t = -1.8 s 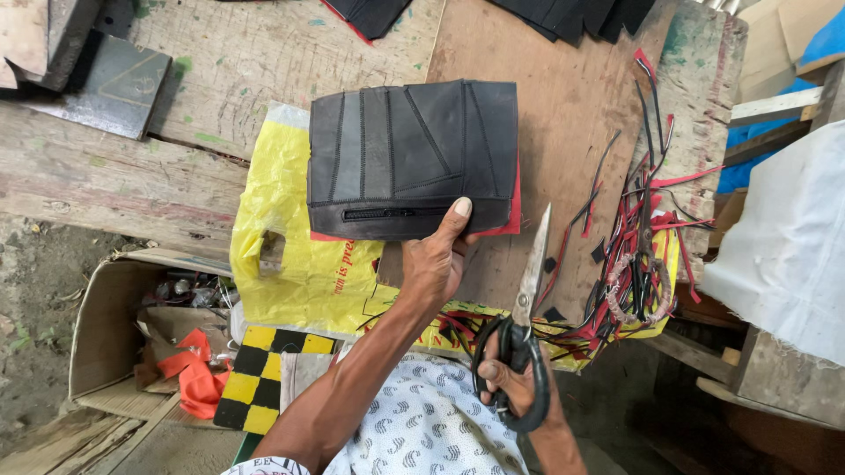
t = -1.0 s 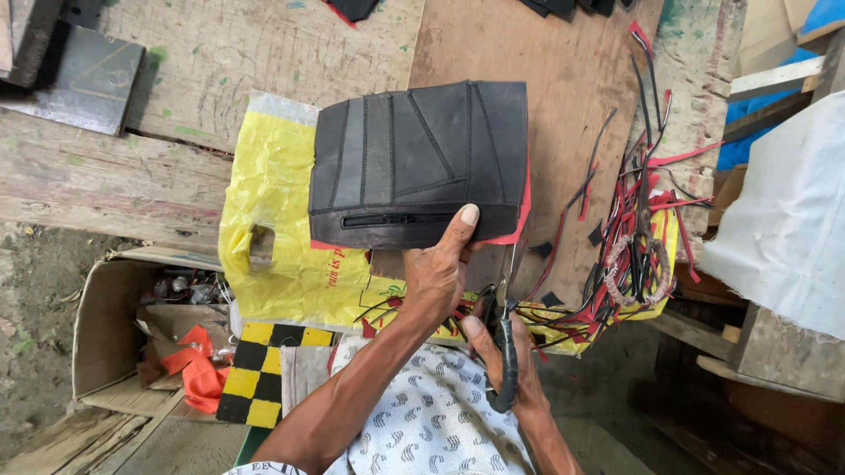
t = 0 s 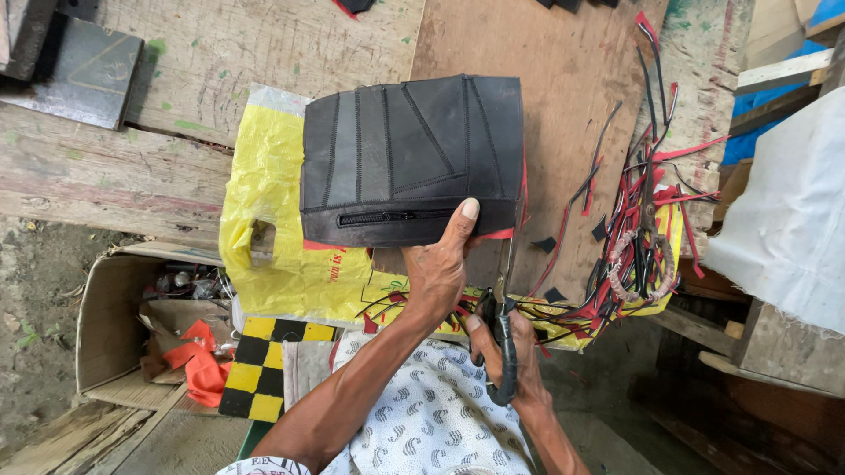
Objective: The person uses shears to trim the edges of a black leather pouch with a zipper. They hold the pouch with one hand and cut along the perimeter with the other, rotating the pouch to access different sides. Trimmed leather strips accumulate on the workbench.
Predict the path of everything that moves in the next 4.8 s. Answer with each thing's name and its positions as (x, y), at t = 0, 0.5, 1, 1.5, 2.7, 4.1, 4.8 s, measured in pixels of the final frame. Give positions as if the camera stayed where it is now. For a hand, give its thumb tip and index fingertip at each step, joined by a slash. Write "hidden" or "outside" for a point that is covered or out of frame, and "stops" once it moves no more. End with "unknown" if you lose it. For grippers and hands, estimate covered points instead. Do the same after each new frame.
black leather zipper pouch: (413, 162) (412, 166) (420, 170) (419, 175) (419, 182) (428, 187) (430, 192)
left hand: (471, 206)/(470, 199) (479, 214)/(472, 208) (485, 221)/(479, 212) (481, 223)/(477, 221) (482, 232)/(478, 228) (489, 239)/(482, 234) (489, 244)/(484, 239)
right hand: (473, 319)/(472, 328) (472, 318)/(478, 346) (465, 325)/(475, 342) (476, 328)/(477, 338) (482, 337)/(478, 346) stops

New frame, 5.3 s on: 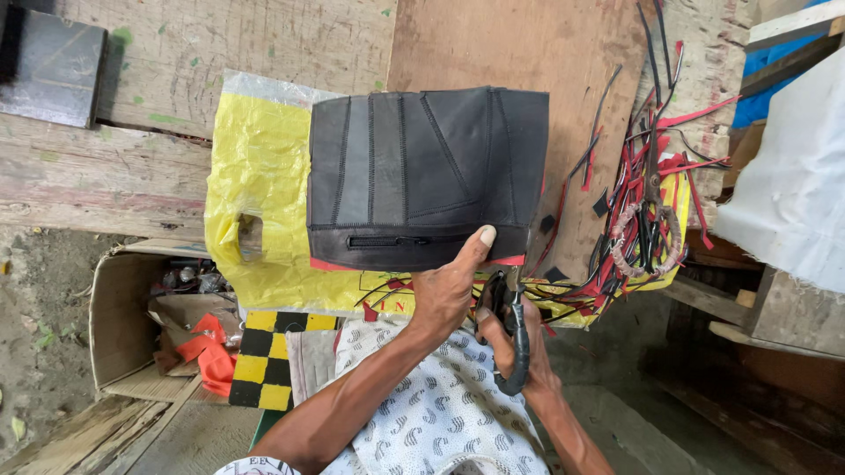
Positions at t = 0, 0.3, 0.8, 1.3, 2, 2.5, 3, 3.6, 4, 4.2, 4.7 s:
black leather zipper pouch: (426, 178) (427, 184) (426, 185) (421, 191) (436, 206) (443, 210) (441, 224) (451, 227) (457, 227) (456, 228) (501, 215)
black-handled metal shears: (511, 286) (510, 285) (508, 284) (506, 288) (520, 295) (520, 299) (534, 307) (537, 305) (540, 305) (544, 304) (581, 315)
left hand: (489, 240)/(487, 233) (486, 239)/(485, 234) (485, 237)/(481, 237) (470, 248)/(472, 240) (481, 269)/(482, 258) (483, 270)/(482, 262) (475, 282)/(481, 277) (479, 286)/(488, 287) (482, 287)/(486, 283) (487, 291)/(490, 281) (488, 292)/(461, 255)
right hand: (485, 314)/(484, 317) (490, 323)/(488, 324) (486, 320)/(482, 331) (481, 307)/(478, 326) (498, 308)/(490, 312) (493, 303)/(483, 305) (503, 308)/(495, 306) (511, 307)/(511, 312) (515, 302)/(503, 306) (520, 302)/(515, 306) (543, 290)/(541, 284)

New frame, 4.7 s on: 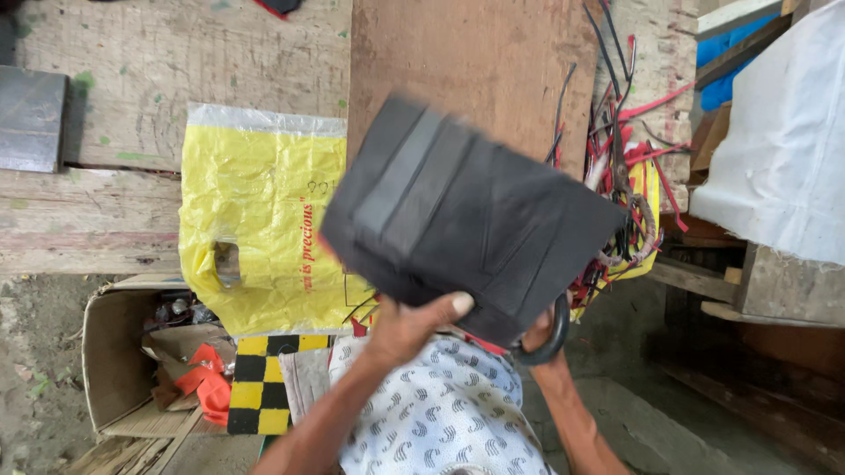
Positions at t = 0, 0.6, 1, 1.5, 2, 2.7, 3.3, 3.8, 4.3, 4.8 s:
black leather zipper pouch: (467, 220) (410, 73) (412, 70) (420, 132) (409, 130) (403, 123) stops
black-handled metal shears: (558, 311) (527, 238) (531, 231) (543, 200) (541, 198) (542, 222) (484, 280) stops
left hand: (461, 298)/(434, 264) (351, 176)/(340, 156) (364, 153)/(369, 136) (385, 217)/(386, 211) (443, 206)/(431, 178) (439, 199)/(428, 165) (445, 195)/(433, 164) stops
right hand: (518, 290)/(517, 284) (493, 263)/(485, 272) (491, 258)/(485, 265) (494, 234)/(496, 230) (496, 236)/(496, 228) (492, 254)/(493, 254) (449, 315)/(457, 309) (457, 308)/(460, 313) (450, 313)/(459, 318) (456, 308)/(464, 314)

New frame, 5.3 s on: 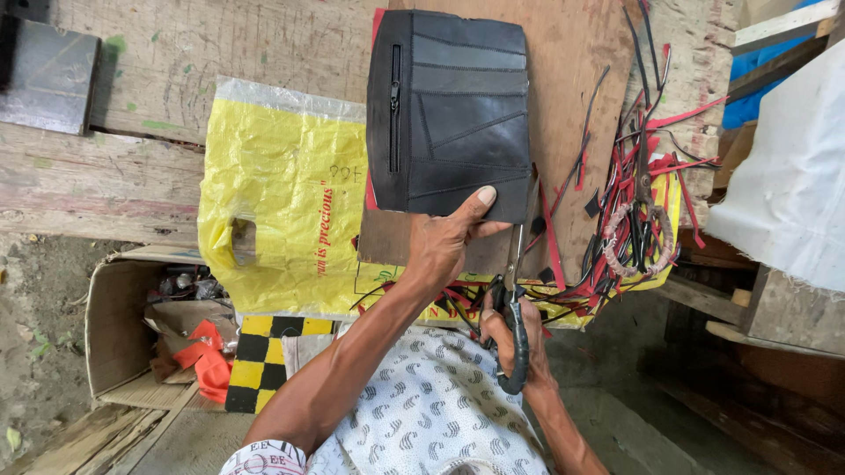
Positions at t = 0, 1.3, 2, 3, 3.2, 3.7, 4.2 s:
black leather zipper pouch: (448, 116) (447, 121) (445, 145) (452, 147) (454, 152) (440, 142) (450, 159)
black-handled metal shears: (511, 280) (509, 287) (510, 285) (509, 291) (514, 294) stops
left hand: (487, 194)/(473, 163) (484, 199)/(469, 170) (479, 228)/(476, 216) (480, 235)/(471, 214) (414, 221)/(420, 214) (411, 207)/(413, 173) (415, 225)/(418, 185)
right hand: (490, 316)/(489, 324) (485, 314)/(481, 322) (488, 315)/(485, 319) (488, 320)/(482, 330) (494, 322)/(490, 332) (485, 323)/(491, 341) (488, 319)/(491, 319)

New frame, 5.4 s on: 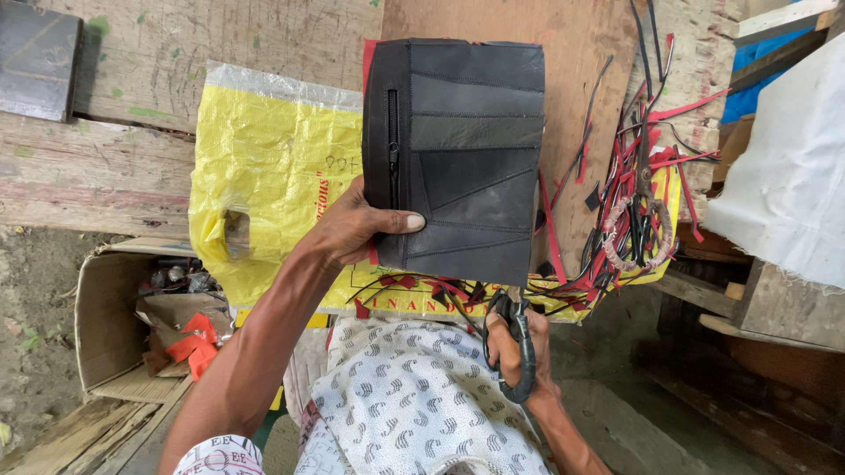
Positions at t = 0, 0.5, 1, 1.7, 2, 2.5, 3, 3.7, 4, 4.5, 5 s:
black leather zipper pouch: (453, 160) (454, 180) (458, 168) (458, 187) (458, 189) (460, 193) (459, 206) (464, 215) (464, 215) (465, 216) (461, 223)
black-handled metal shears: (514, 296) (522, 312) (526, 307) (527, 317) (525, 317) (529, 318) (531, 331) (533, 346) stops
left hand: (416, 222)/(419, 180) (418, 240)/(412, 183) (419, 229)/(427, 193) (420, 240)/(421, 181) (420, 240)/(426, 193) (416, 221)/(421, 193) (420, 234)/(429, 203) (424, 241)/(432, 216) (425, 242)/(435, 218) (425, 244)/(432, 217) (428, 227)/(434, 208)

